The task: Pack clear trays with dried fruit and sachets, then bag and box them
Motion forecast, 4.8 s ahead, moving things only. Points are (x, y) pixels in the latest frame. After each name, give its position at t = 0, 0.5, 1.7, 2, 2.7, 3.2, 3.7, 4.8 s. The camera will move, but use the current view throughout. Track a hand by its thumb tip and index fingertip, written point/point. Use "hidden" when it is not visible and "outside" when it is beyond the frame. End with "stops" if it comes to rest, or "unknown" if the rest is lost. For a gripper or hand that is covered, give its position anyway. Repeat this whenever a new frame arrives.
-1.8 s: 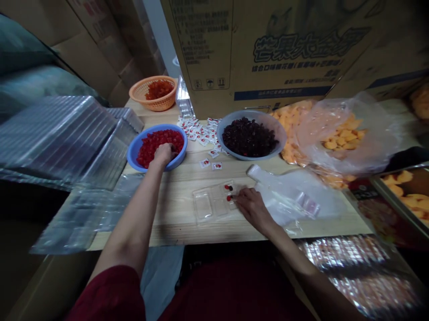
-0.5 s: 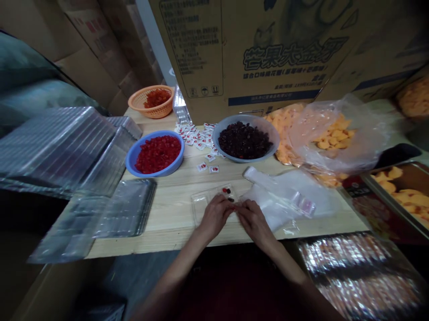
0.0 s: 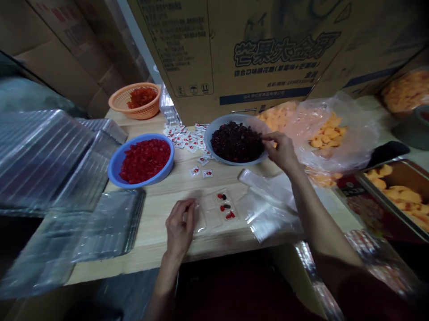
white and red sachet: (195, 171) (195, 171) (192, 194) (204, 196) (212, 203) (212, 204) (212, 202) (211, 208)
white and red sachet: (208, 174) (208, 174) (222, 193) (215, 225) (214, 222) (219, 220) (220, 218) (215, 221)
left hand: (192, 208)/(196, 203) (155, 219)/(150, 208) (194, 195)/(197, 191) (205, 199)/(209, 197) (209, 206)/(213, 197) (219, 222)/(215, 217) (219, 221)/(219, 219) (212, 221)/(212, 220)
right hand: (265, 143)/(262, 141) (366, 131)/(393, 116) (223, 192)/(222, 188) (218, 221)/(212, 225) (224, 235)/(217, 233) (229, 230)/(222, 227) (229, 232)/(219, 230) (231, 236)/(224, 233)

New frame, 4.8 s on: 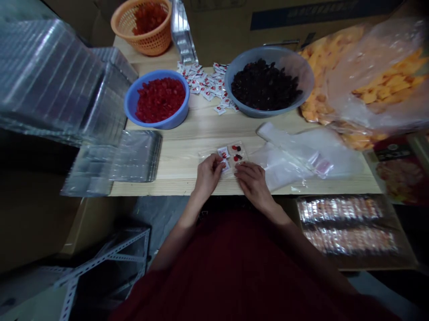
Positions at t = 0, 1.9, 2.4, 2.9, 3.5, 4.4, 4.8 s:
orange dried fruit slice: hidden hidden hidden (276, 141) (199, 158) (208, 157) (208, 158)
left hand: (222, 163)/(222, 164) (216, 151)/(218, 146) (204, 156)/(206, 152) (253, 144)/(256, 141) (204, 159)/(201, 155) (205, 159)/(209, 156) (227, 157)/(231, 144)

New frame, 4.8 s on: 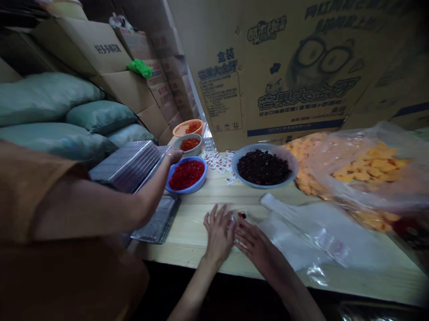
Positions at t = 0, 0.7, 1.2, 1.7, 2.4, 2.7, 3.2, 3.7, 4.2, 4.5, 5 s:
clear plastic lid: hidden hidden hidden hidden hidden hidden hidden hidden (166, 211) (165, 212) (144, 202)
left hand: (233, 226)/(236, 214) (223, 220)/(220, 208) (213, 220)/(216, 214) (224, 241)/(222, 229) (216, 232)/(220, 231) (218, 232)/(220, 232) (168, 212)/(168, 213) (170, 214)/(169, 218) (170, 214)/(171, 217) (170, 216)/(170, 219) (141, 219)/(142, 220)
right hand: (256, 234)/(237, 226) outside unknown

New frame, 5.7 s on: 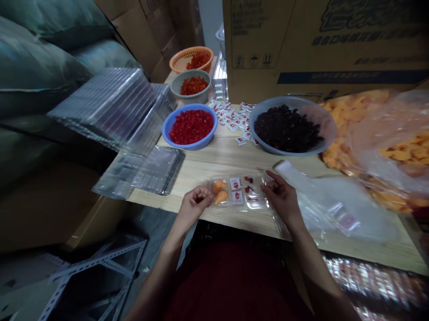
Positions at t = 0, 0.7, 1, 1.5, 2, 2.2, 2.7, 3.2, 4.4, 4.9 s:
clear compartment tray: (235, 191) (237, 195) (239, 194) (247, 196) (226, 186) (228, 185) (226, 186) (233, 190) (261, 206) (259, 207)
red dried fruit piece: hidden (253, 202) (256, 205) (269, 208) (247, 187) (249, 185) (249, 188) (256, 190) (279, 218) (277, 218)
white and red sachet: (235, 184) (236, 188) (239, 187) (247, 189) (225, 178) (227, 177) (225, 179) (232, 181) (262, 200) (260, 201)
white and red sachet: (237, 197) (239, 202) (240, 203) (249, 206) (230, 192) (232, 190) (231, 193) (238, 195) (263, 217) (262, 217)
orange dried fruit slice: (219, 185) (220, 192) (221, 188) (231, 192) (211, 186) (213, 184) (211, 187) (218, 189) (242, 201) (240, 202)
orange dried fruit slice: (221, 197) (222, 203) (224, 198) (234, 205) (216, 197) (218, 196) (217, 199) (224, 201) (246, 214) (244, 215)
clear plastic lid: (238, 190) (237, 195) (239, 193) (249, 195) (226, 185) (228, 184) (227, 185) (233, 189) (262, 206) (259, 207)
folded pack of plastic bags: (318, 196) (318, 196) (318, 196) (318, 196) (327, 184) (346, 195) (347, 202) stops
left hand: (215, 197)/(210, 197) (214, 202)/(211, 198) (219, 198)/(212, 192) (235, 204)/(231, 195) (218, 194)/(216, 186) (219, 192)/(218, 185) (218, 195)/(216, 186) (224, 196)/(224, 188) (251, 215)/(247, 203) (250, 212)/(246, 201)
right hand: (261, 186)/(263, 173) (253, 192)/(254, 177) (259, 190)/(262, 174) (282, 192)/(285, 173) (320, 193)/(332, 175) (340, 193)/(357, 182) (283, 210)/(279, 210) (289, 202)/(293, 208) (290, 204)/(289, 207) (285, 205)/(285, 208)

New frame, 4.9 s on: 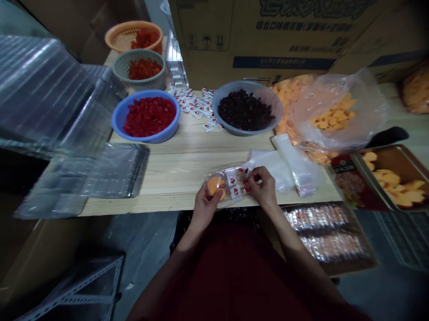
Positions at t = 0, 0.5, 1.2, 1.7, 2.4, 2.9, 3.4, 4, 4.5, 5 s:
clear compartment tray: (231, 184) (220, 178) (235, 189) (239, 193) (241, 190) (245, 191) (244, 193) (246, 189) (243, 183) (249, 178)
red dried fruit piece: (247, 189) (240, 174) hidden hidden hidden (261, 196) (263, 194) (267, 191) (268, 184) (267, 185)
white and red sachet: (232, 177) (217, 171) (235, 183) (240, 185) (242, 183) (246, 186) (244, 184) (243, 180) (243, 178) hidden
white and red sachet: (235, 192) (227, 183) (241, 195) (246, 198) (247, 196) (249, 199) (250, 198) (252, 193) (251, 189) hidden
orange dried fruit slice: (214, 183) (201, 183) (220, 193) (224, 194) (225, 191) (229, 192) (228, 191) (228, 189) (227, 188) (229, 185)
orange dried fruit slice: (220, 193) (212, 192) (227, 200) (232, 203) (233, 200) (234, 201) (235, 203) (237, 200) (237, 198) hidden
clear plastic lid: (231, 183) (220, 177) (235, 188) (239, 192) (241, 189) (245, 190) (244, 192) (246, 188) (244, 182) (249, 177)
clear plastic bag: (267, 171) (267, 173) (267, 172) (266, 173) (266, 171) (266, 176) (265, 175) (265, 176) (261, 176) (255, 175)
left hand: (224, 190)/(220, 182) (211, 188)/(205, 181) (230, 197)/(224, 189) (234, 198)/(228, 191) (235, 195)/(229, 187) (236, 199)/(231, 189) (237, 194)/(231, 187) (237, 193)/(231, 186) (237, 191)/(231, 186) (240, 188)/(234, 182)
right hand: (253, 177)/(252, 179) (256, 175)/(257, 176) (252, 175)/(252, 177) (252, 174)/(250, 175) (253, 173)/(251, 176) (261, 165)/(260, 168) (255, 180)/(254, 180) (271, 195)/(268, 198) (258, 196)/(256, 199) (238, 184)/(237, 188)

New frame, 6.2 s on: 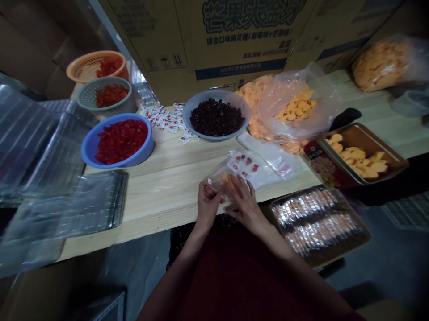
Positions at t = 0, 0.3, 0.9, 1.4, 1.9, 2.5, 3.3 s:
clear compartment tray: (236, 172) (234, 172) (387, 215) (310, 234) (316, 216) (336, 260) hidden
orange dried fruit slice: (224, 178) (224, 179) (405, 210) hidden hidden hidden hidden
clear plastic lid: (236, 171) (234, 172) (387, 214) (310, 234) (317, 215) (336, 260) hidden
clear plastic bag: (236, 172) (234, 172) (392, 217) (310, 234) (315, 215) (336, 260) hidden
left hand: (225, 191)/(214, 188) (213, 191)/(205, 185) (204, 182)/(199, 180) (304, 238)/(311, 225) (302, 216)/(303, 209) (325, 248)/(333, 257) (220, 210)/(224, 202)
right hand: (227, 206)/(227, 182) (235, 194)/(227, 183) outside (319, 234)/(302, 228) (299, 245)/(300, 242) (310, 238)/(314, 239) unknown

